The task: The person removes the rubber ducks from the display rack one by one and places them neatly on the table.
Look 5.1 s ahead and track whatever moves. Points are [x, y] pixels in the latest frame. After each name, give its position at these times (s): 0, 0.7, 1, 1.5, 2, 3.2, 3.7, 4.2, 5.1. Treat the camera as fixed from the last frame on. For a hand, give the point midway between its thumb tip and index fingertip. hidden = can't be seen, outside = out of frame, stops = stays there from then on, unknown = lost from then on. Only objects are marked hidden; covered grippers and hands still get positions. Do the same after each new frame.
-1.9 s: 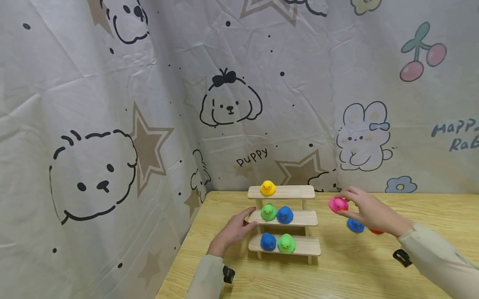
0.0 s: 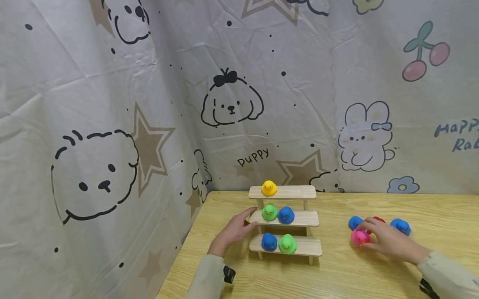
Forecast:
blue rubber duck: [286, 215] [286, 215] [286, 215] [286, 215] [286, 215] [286, 215] [286, 215] [286, 216] [299, 218]
right hand: [353, 237] [354, 241] [355, 241] [354, 241] [346, 227] [298, 214] [283, 213] [281, 214] [294, 217]

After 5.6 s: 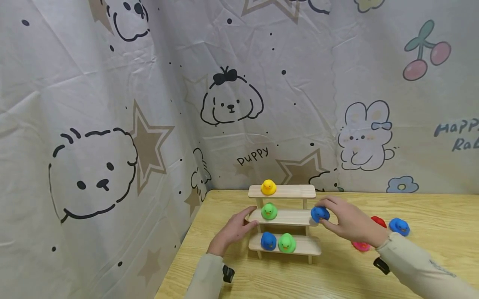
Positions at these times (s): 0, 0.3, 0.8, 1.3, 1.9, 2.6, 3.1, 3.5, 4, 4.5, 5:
blue rubber duck: [320, 214] [334, 212] [352, 219] [365, 225] [369, 230] [376, 235] [386, 242] stops
right hand: [314, 213] [328, 211] [344, 219] [356, 225] [362, 230] [369, 233] [378, 241] [378, 246] [378, 246] [379, 243] [370, 239]

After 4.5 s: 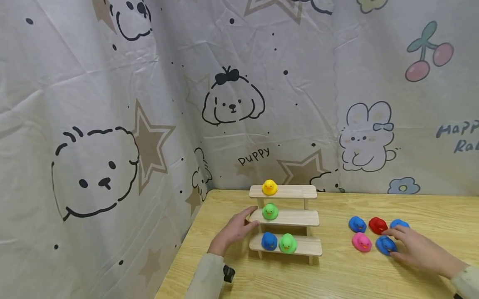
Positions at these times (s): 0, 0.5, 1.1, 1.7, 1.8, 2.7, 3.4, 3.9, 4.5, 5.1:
green rubber duck: [288, 243] [288, 243] [288, 243] [288, 243] [288, 243] [288, 243] [288, 244] [288, 244] [288, 245] [299, 246]
right hand: [380, 244] [371, 239] [350, 236] [328, 233] [323, 233] [298, 239] [285, 245] [283, 244] [281, 244] [294, 244]

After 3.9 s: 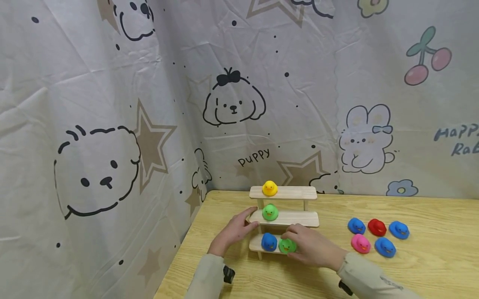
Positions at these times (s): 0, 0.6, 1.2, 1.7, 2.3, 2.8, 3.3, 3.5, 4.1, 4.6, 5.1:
green rubber duck: [287, 245] [288, 245] [299, 247] [312, 247] [322, 245] [330, 242] [335, 240] [340, 237] [357, 229] [378, 229] [402, 236]
right hand: [283, 244] [281, 245] [294, 245] [306, 246] [317, 243] [324, 241] [329, 240] [334, 236] [351, 229] [371, 229] [393, 235]

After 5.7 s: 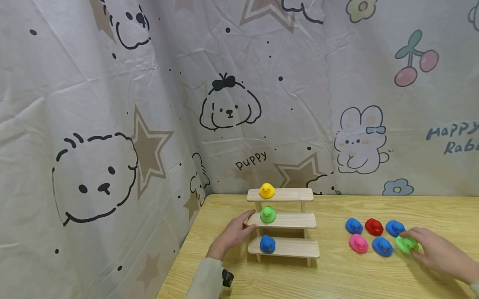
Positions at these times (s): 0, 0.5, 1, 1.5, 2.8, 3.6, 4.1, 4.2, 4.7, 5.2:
yellow rubber duck: [267, 191] [267, 191] [267, 191] [267, 191] [267, 191] [267, 191] [267, 190] [267, 190] [270, 191] [281, 194]
right hand: [399, 244] [400, 248] [399, 247] [397, 246] [304, 199] [265, 189] [263, 189] [263, 189] [265, 190] [277, 194]

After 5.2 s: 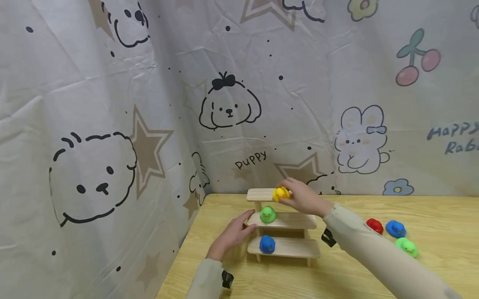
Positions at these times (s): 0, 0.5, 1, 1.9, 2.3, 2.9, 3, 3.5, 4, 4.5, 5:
yellow rubber duck: [281, 194] [301, 196] [327, 203] [359, 239] [366, 256] [369, 268] stops
right hand: [277, 194] [296, 197] [320, 204] [351, 238] [358, 256] [358, 267] [358, 267] [358, 267] [358, 266] [353, 258] [334, 245]

